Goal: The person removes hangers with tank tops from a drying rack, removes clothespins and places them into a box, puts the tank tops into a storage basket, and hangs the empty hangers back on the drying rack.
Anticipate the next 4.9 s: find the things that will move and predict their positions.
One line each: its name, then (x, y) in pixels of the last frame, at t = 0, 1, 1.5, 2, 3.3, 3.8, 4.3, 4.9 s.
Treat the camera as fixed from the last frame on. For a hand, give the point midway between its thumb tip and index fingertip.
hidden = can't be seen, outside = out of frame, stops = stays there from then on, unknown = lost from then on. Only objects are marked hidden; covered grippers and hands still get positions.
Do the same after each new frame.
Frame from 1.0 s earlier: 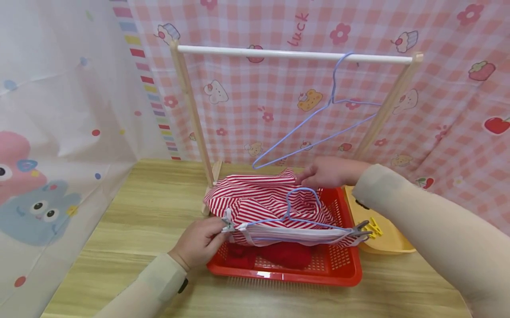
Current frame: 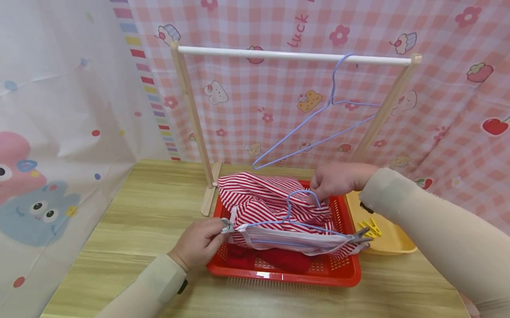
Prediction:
right hand: (312, 201) (288, 193) (288, 197) (290, 195) (308, 202) (308, 204) (293, 196) (284, 201)

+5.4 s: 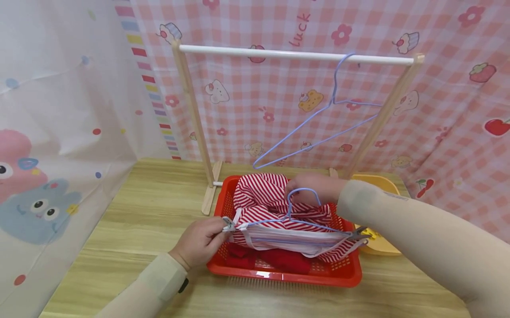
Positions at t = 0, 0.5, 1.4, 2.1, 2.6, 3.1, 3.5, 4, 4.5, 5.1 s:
purple wire hanger: (289, 218) (290, 219) (289, 219) (286, 210) (285, 204) (282, 200) (280, 198) (279, 201) (279, 199) (276, 197)
gray clothespin: (359, 233) (359, 233) (359, 233) (359, 233) (359, 233) (359, 233) (354, 210) (352, 213) (349, 215) (346, 218)
left hand: (230, 231) (231, 232) (230, 232) (229, 228) (229, 222) (230, 218) (228, 217) (229, 218) (230, 225) (229, 222)
right hand: (287, 198) (296, 203) (300, 210) (307, 196) (318, 194) (332, 192) (337, 208) (335, 213) (332, 209) (332, 207)

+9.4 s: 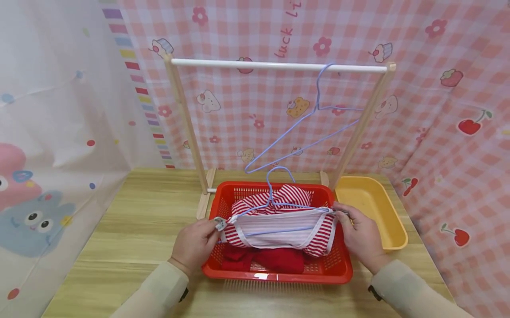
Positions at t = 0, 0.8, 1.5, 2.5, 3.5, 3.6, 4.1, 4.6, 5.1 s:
gray clothespin: (340, 211) (352, 207) (365, 205) (370, 212) (375, 221) (375, 221) (373, 222) stops
right hand: (331, 206) (341, 201) (352, 198) (358, 206) (366, 219) (367, 219) stops

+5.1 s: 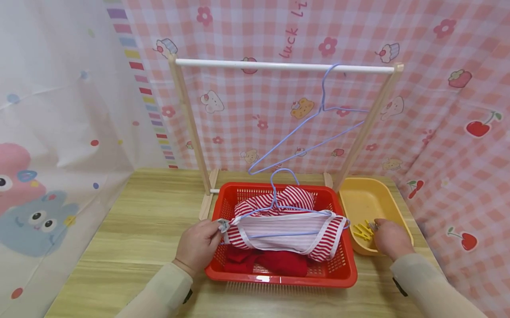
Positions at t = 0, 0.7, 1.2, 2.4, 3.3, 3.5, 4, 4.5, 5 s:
red and white striped tank top: (282, 225) (282, 225) (282, 226) (282, 226) (282, 225) (281, 225) (274, 225) (305, 221) (298, 220)
gray clothespin: (375, 226) (374, 226) (376, 226) hidden (378, 236) stops
right hand: (372, 225) (370, 226) (370, 227) (355, 212) (314, 208) (302, 209) (273, 212) (246, 219) (226, 221)

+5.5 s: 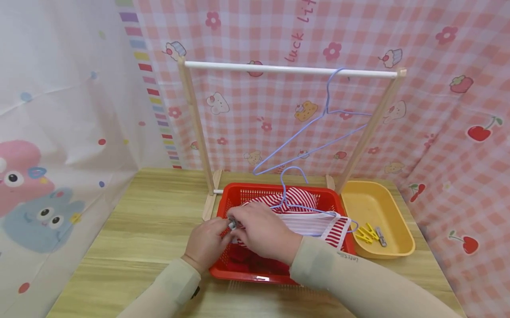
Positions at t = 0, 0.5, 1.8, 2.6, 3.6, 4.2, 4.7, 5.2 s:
red and white striped tank top: (301, 222) (301, 223) (302, 223) (302, 223) (303, 223) (305, 223) (309, 224) (318, 224)
gray clothespin: (232, 223) (233, 226) (233, 228) (233, 228) (236, 228) (241, 228) (249, 225) (264, 218)
right hand: (230, 224) (230, 226) (231, 228) (234, 228) (233, 228) (238, 225) (248, 223) (259, 217)

